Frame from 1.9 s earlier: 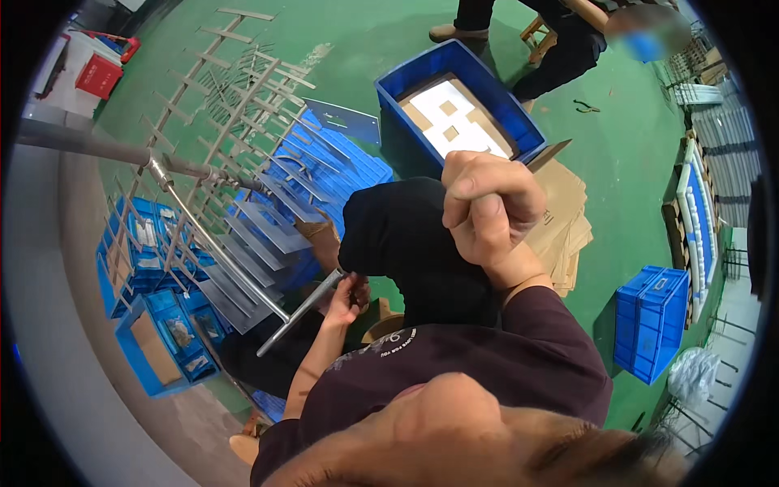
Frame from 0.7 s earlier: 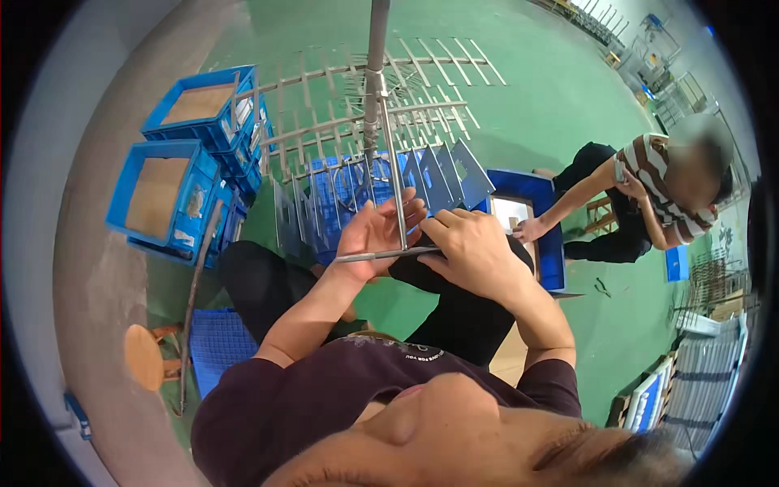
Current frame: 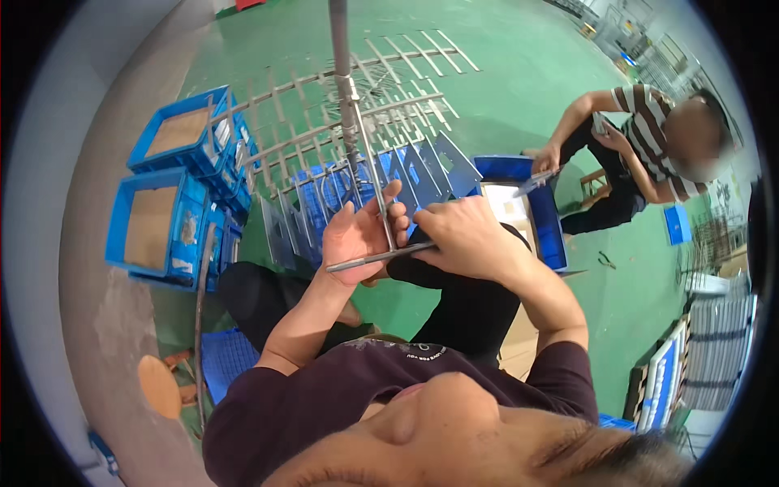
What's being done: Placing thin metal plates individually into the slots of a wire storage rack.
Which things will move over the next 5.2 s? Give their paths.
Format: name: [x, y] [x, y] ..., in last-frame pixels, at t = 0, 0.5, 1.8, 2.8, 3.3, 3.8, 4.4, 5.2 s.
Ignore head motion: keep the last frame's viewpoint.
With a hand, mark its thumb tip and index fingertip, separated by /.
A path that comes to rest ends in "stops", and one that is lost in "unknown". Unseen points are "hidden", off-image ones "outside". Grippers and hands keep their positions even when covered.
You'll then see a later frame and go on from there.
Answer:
metal T-handle wrench: [376, 198] [369, 188] [379, 218] [515, 300] hidden hidden hidden hidden
gray metal plate with square cutout: [534, 183] [534, 183] [534, 183] [534, 183] [534, 183] [534, 183] [534, 183] [483, 229]
left hand: [348, 206]/[396, 188] [365, 211]/[382, 197] [391, 282]/[415, 229] [172, 131]/[171, 127] [187, 122]/[202, 119] [182, 129]/[195, 122] [184, 130]/[198, 124] [443, 205]/[441, 191]
right hand: [428, 243]/[438, 230] [413, 257]/[427, 242] [402, 270]/[413, 258] [523, 316]/[516, 325] [446, 328]/[449, 330] [499, 230]/[495, 229] [526, 184]/[522, 188] [508, 231]/[513, 238]

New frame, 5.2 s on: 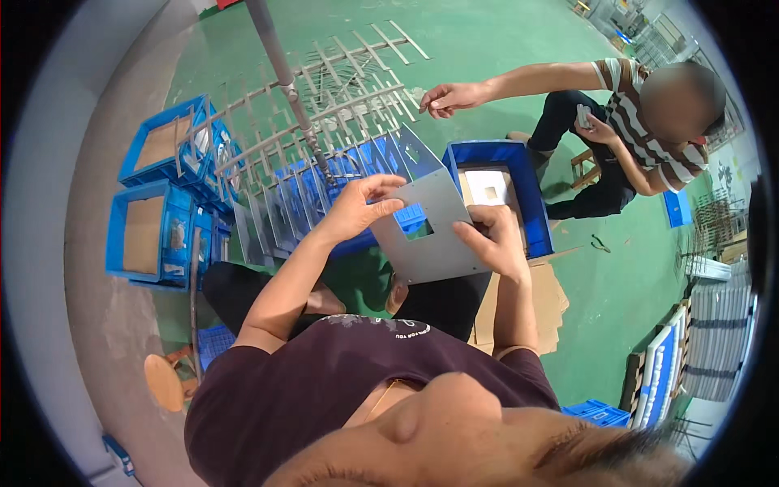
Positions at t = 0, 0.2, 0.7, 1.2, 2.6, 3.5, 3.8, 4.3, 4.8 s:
gray metal plate with square cutout: [428, 229] [423, 228] [376, 235] [419, 199] [451, 112] [449, 112] [450, 111] stops
left hand: [397, 203]/[398, 187] [384, 207]/[386, 208] [339, 218]/[341, 218] [363, 177]/[373, 177] [431, 53]/[419, 97] [424, 54]/[417, 95] [426, 57]/[420, 93] [426, 60]/[421, 84] [426, 60]/[419, 85]
right hand: [464, 228]/[471, 235] [461, 232]/[456, 234] [398, 302]/[384, 273] [417, 242]/[414, 227] [449, 146]/[452, 150] [448, 146]/[450, 150] [447, 146]/[450, 149] [446, 142]/[450, 143] [447, 141]/[450, 142]

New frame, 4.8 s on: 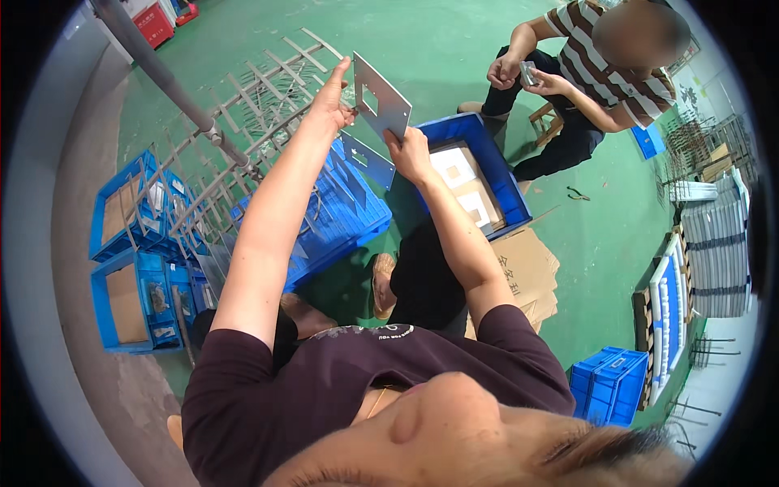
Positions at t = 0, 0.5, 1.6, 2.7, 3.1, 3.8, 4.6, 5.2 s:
left hand: [346, 59]/[347, 85] [346, 58]/[346, 85] [351, 57]/[347, 87] [348, 61]/[344, 89] [347, 62]/[344, 89] [344, 68]/[347, 94] [344, 287]/[348, 285] [327, 293]/[330, 292]
right hand: [388, 137]/[392, 137] [388, 138]/[392, 138] [388, 137]/[392, 139] [388, 136]/[392, 136] [389, 136]/[393, 135] [388, 141]/[392, 134] [397, 176]/[401, 169] [468, 161]/[465, 159]

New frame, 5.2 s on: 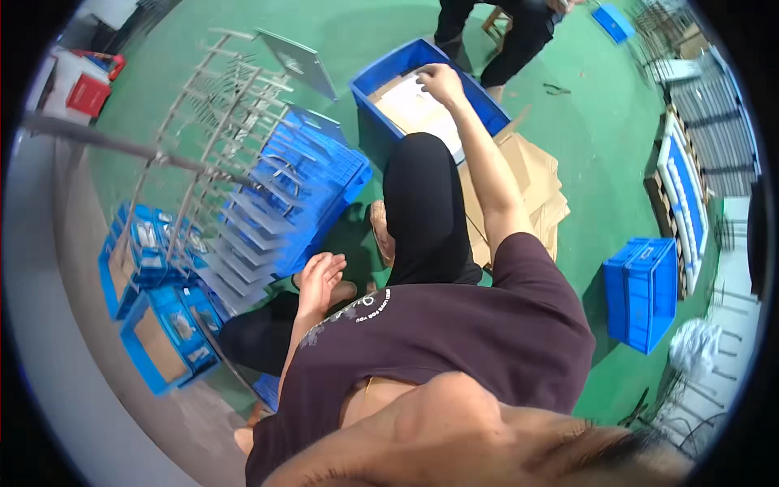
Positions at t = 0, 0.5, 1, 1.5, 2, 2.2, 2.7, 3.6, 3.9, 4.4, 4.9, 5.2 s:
gray metal plate with square cutout: hidden [444, 129] [443, 133] [489, 95] [178, 327] [170, 324] [173, 324] [171, 315] [172, 320] stops
left hand: [326, 259]/[329, 258] [327, 290]/[331, 290] [337, 287]/[340, 289] [275, 290]/[277, 277] [148, 273]/[181, 257] [143, 267]/[182, 252] [139, 269]/[183, 251] [142, 265]/[178, 255] stops
right hand: [421, 84]/[419, 83] [438, 154]/[444, 150] [444, 142]/[449, 141] [494, 112]/[493, 90] [243, 284]/[214, 274] [219, 282]/[197, 280] stops

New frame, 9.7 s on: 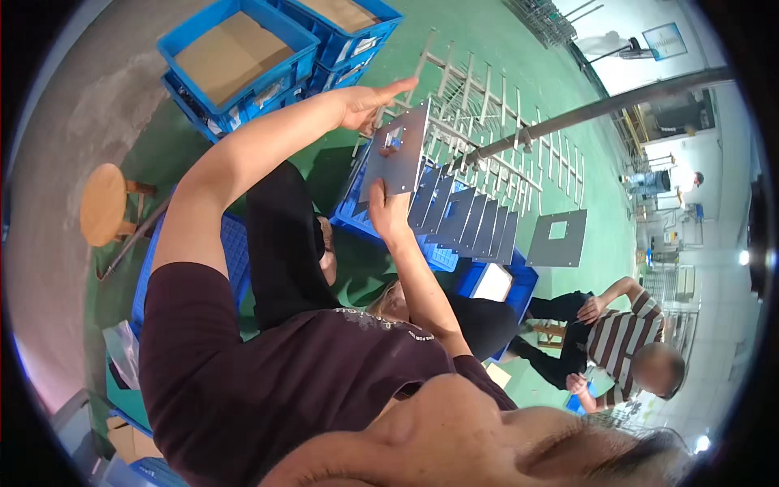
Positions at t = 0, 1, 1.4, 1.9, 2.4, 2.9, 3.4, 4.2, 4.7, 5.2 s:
gray metal plate with square cutout: [493, 284] [493, 284] [493, 284] [493, 284] [493, 284] [493, 284] [493, 284] [490, 288] [512, 314] [555, 322]
left hand: [411, 79]/[401, 109] [417, 87]/[405, 103] [416, 87]/[406, 104] [411, 86]/[400, 103] [402, 83]/[389, 110] [302, 116]/[314, 121] [343, 242]/[341, 248] [353, 221]/[345, 231] [327, 199]/[312, 206] [401, 253]/[394, 263]
right hand: [380, 183]/[384, 152] [384, 178]/[388, 144] [382, 179]/[386, 144] [375, 179]/[385, 144] [365, 185]/[396, 148] [487, 295]/[490, 282] [476, 301]/[476, 302] [464, 291]/[478, 290] [490, 313]/[490, 311] [503, 356]/[525, 322]

